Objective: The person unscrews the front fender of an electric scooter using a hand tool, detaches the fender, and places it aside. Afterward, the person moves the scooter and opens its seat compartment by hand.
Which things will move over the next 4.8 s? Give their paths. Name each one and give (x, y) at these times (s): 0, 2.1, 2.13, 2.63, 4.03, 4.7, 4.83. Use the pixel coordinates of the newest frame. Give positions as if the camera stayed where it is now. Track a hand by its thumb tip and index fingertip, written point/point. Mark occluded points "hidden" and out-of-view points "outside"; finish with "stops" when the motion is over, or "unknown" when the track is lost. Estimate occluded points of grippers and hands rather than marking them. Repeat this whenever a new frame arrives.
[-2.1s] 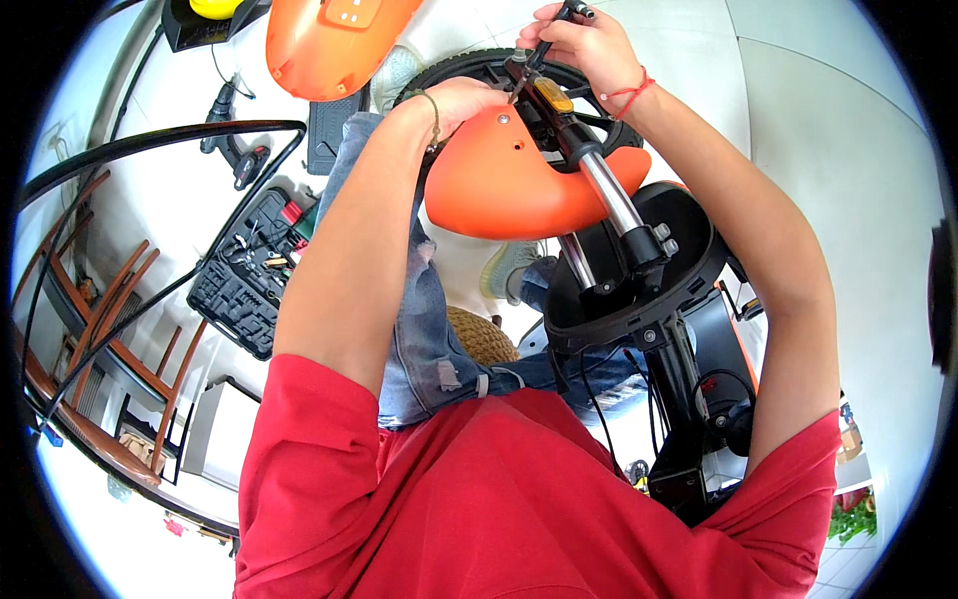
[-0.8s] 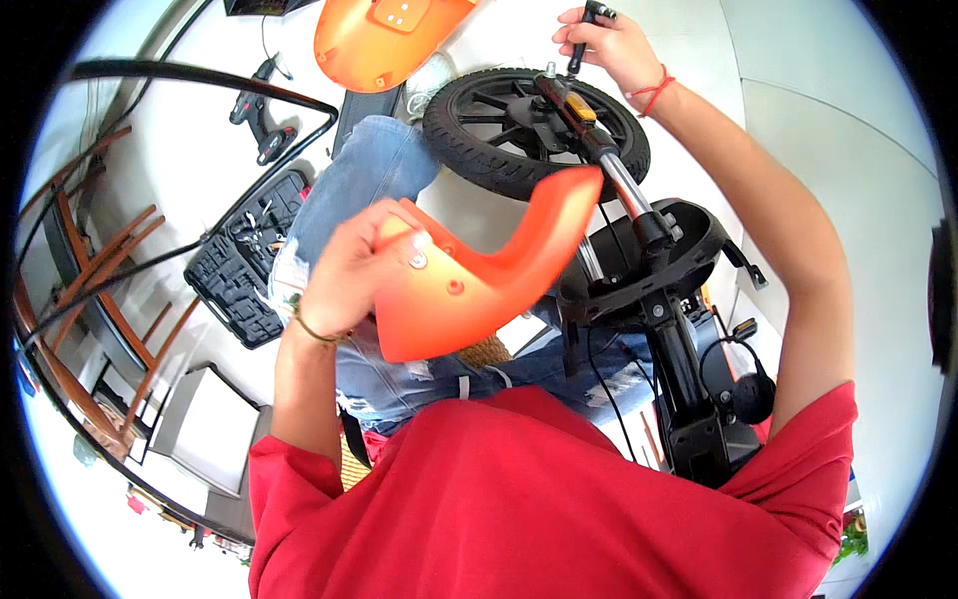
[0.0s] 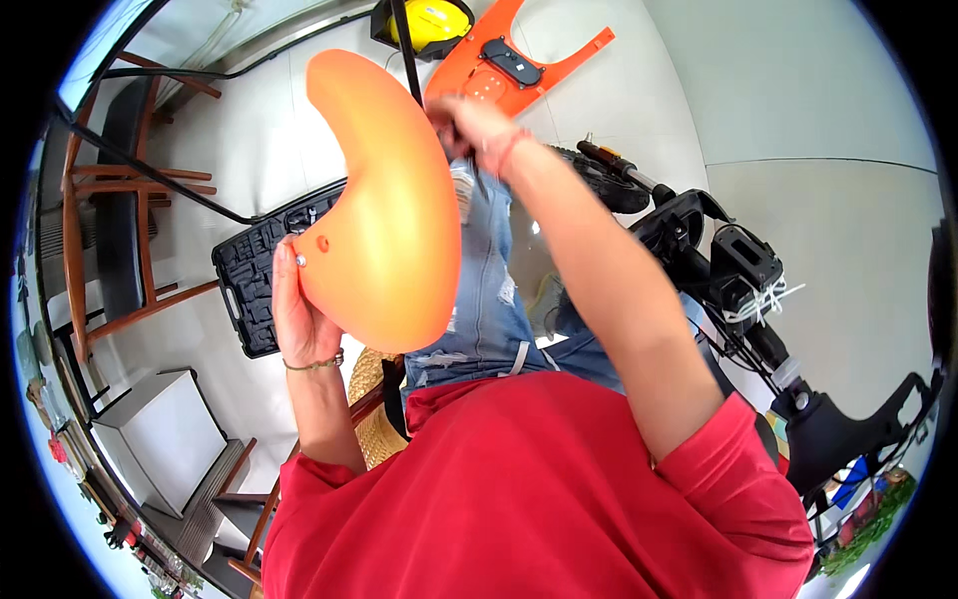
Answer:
orange front fender: (389, 217) (386, 233) (369, 230) (335, 254) (364, 270) stops
black T-handle screwdriver: hidden (599, 289) (606, 294) (643, 346) (625, 404) (647, 398) (646, 395)
left hand: (288, 246)/(305, 238) (331, 284)/(348, 297) (324, 282)/(339, 295) (318, 281)/(328, 284) (433, 245)/(437, 246) (448, 242)/(450, 242) (449, 243)/(451, 244)
right hand: (429, 104)/(426, 124) (586, 254)/(570, 248) (592, 260)/(576, 256) (624, 341)/(618, 341) (614, 390)/(616, 412) (629, 404)/(635, 405) (625, 399)/(633, 403)

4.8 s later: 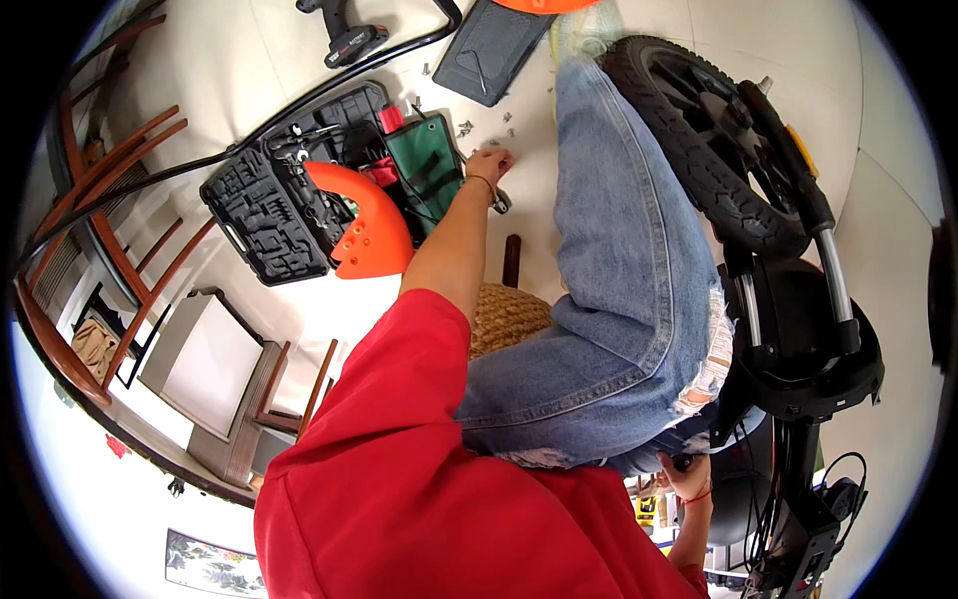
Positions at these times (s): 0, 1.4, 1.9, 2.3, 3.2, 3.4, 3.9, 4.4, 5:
black T-handle screwdriver: (683, 463) (690, 436) (694, 488) (674, 537) outside outside hidden outside (743, 598)
orange and black electric scooter: (786, 389) (786, 389) (786, 389) (761, 464) outside outside (708, 554) (792, 438) (806, 405)
black hinged scooter seat: (735, 506) (735, 506) (735, 506) (735, 506) outside outside outside outside (726, 561)
left hand: (502, 150)/(504, 149) (515, 359)/(532, 337) (550, 465)/(563, 451) (631, 420)/(644, 412) (660, 496)/(672, 491) (650, 556)/(663, 553) (617, 529)/(631, 525) (583, 489)/(593, 487) (564, 576)/(573, 573)
right hand: (662, 457)/(666, 464) (712, 420)/(694, 430) (730, 491)/(723, 490) (693, 581)/(712, 561) outside outside unknown

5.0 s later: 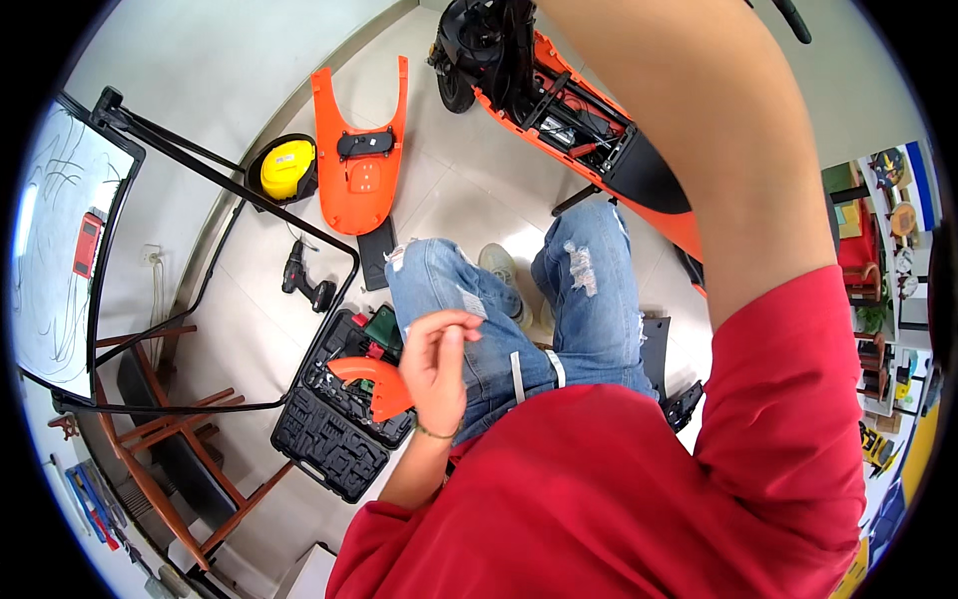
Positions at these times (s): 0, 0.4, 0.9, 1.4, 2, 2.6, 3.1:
black T-handle screwdriver: (684, 129) (688, 152) (700, 333) (712, 335) (795, 315) (864, 236) (649, 77)
orange and black electric scooter: (599, 142) (618, 153) stops
black hinged scooter seat: (794, 226) (784, 216) (784, 216) (784, 216) (784, 216) (776, 158) (669, 52)
left hand: (452, 331)/(459, 324) outside/(599, 542) (834, 446)/(839, 392) (641, 246)/(647, 233) (591, 275)/(595, 273) (581, 291)/(584, 291) (537, 287)/(541, 285)

